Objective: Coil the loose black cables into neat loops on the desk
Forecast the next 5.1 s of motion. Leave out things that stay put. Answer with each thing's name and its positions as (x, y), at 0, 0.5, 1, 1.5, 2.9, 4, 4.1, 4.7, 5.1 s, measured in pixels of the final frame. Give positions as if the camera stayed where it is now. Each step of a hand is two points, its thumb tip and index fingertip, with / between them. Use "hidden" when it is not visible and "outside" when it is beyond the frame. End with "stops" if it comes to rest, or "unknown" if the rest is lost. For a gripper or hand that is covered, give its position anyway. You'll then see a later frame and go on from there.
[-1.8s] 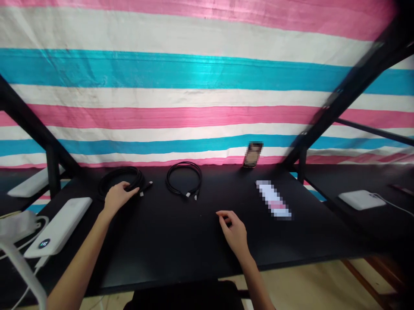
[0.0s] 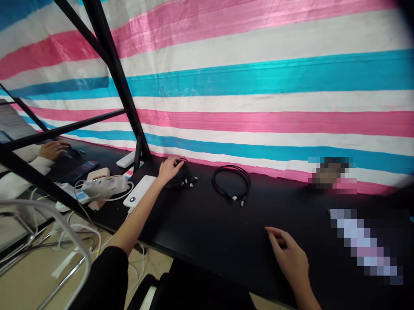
long black cable: (176, 169) (172, 165) (154, 145) (166, 162) hidden (180, 177) (180, 172) (241, 198) (228, 224)
coiled black cable: (175, 176) (175, 176) (175, 176) (175, 176) (175, 176) (175, 176) (175, 176) (175, 176) (182, 189)
left hand: (184, 163)/(180, 163) (180, 157)/(178, 163) (150, 130)/(159, 136) (185, 154)/(186, 161) unknown
right hand: (270, 233)/(268, 229) (269, 234)/(268, 229) (270, 233)/(267, 230) (270, 233)/(266, 230) (278, 219)/(277, 212) (285, 230)/(279, 220) (283, 230)/(278, 220) (272, 190)/(253, 183) (258, 214)/(250, 209)

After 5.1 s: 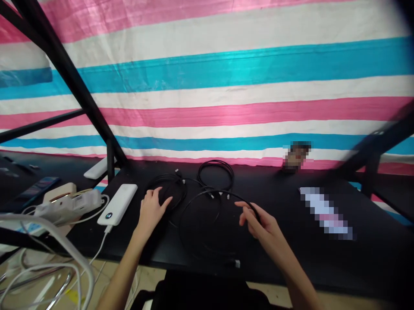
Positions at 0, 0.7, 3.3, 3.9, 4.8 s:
long black cable: (217, 224) (221, 230) (268, 169) (205, 178) (240, 202)
coiled black cable: (166, 193) (168, 199) (149, 198) (172, 222) (170, 223)
left hand: (169, 197)/(162, 189) (182, 215)/(181, 210) (165, 183)/(153, 194) (194, 240)/(184, 246) (180, 242)/(182, 235)
right hand: (244, 209)/(235, 204) (235, 220)/(232, 218) (298, 179)/(300, 193) (184, 192)/(179, 188) unknown

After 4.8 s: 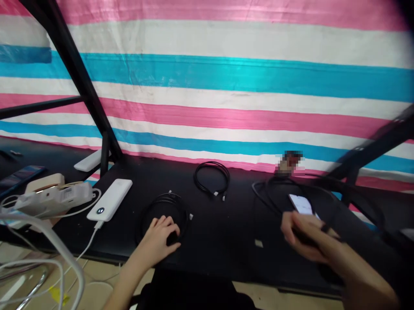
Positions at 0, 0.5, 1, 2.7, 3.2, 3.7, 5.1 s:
long black cable: (238, 202) (279, 233) (250, 213) hidden (215, 205) hidden (227, 207)
coiled black cable: (164, 220) (157, 170) stops
left hand: (175, 239)/(178, 232) (225, 203)/(224, 198) (183, 202)/(178, 209) unknown

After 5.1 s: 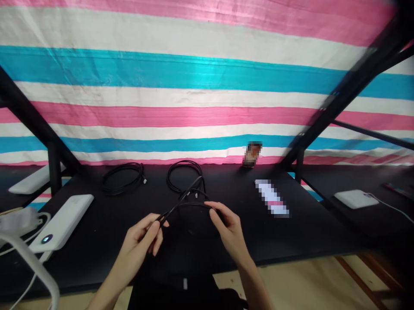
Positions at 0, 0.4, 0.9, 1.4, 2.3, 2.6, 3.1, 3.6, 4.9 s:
long black cable: (188, 207) (202, 212) (221, 215) (193, 213) (159, 227) (157, 228) (205, 211) (230, 226) (184, 235)
left hand: (160, 221)/(167, 224) (156, 220)/(156, 219) (140, 205)/(142, 209) (193, 218)/(191, 201) (138, 202)/(131, 227) (112, 204)/(109, 236) unknown
right hand: (210, 210)/(204, 203) (232, 208)/(225, 200) (259, 201)/(255, 191) (208, 212)/(198, 203) (181, 230)/(177, 221) (216, 219)/(206, 207) (306, 188)/(289, 184) (275, 208)/(257, 187) (222, 277)/(218, 288)

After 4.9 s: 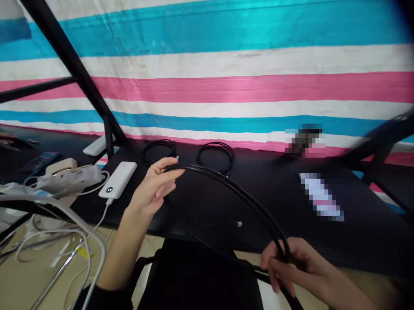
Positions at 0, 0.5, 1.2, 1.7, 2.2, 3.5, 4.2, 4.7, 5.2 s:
long black cable: (226, 211) (262, 182) (262, 200) (266, 190) (216, 171) (253, 158) (243, 173) (232, 154) (232, 170)
left hand: (184, 168)/(180, 161) (215, 154)/(215, 150) (234, 158)/(227, 174) (245, 162)/(235, 151) (216, 142)/(211, 145) (208, 162)/(206, 154) (203, 163)/(195, 140) (199, 151)/(196, 169) (199, 150)/(205, 159)

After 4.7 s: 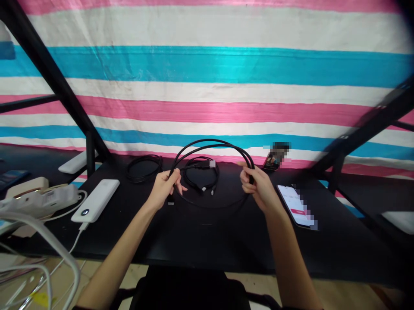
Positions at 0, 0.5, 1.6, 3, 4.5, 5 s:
long black cable: (212, 171) (212, 187) (206, 197) (212, 200) (206, 184) (201, 172)
left hand: (181, 169)/(179, 186) (179, 169)/(187, 177) (201, 178)/(198, 180) (202, 184)/(205, 200) (195, 171)/(189, 176) (187, 173)/(184, 171)
right hand: (243, 166)/(239, 164) (245, 162)/(237, 169) (218, 183)/(210, 181) (227, 181)/(214, 185) (222, 177)/(220, 178) (216, 167)/(217, 160)

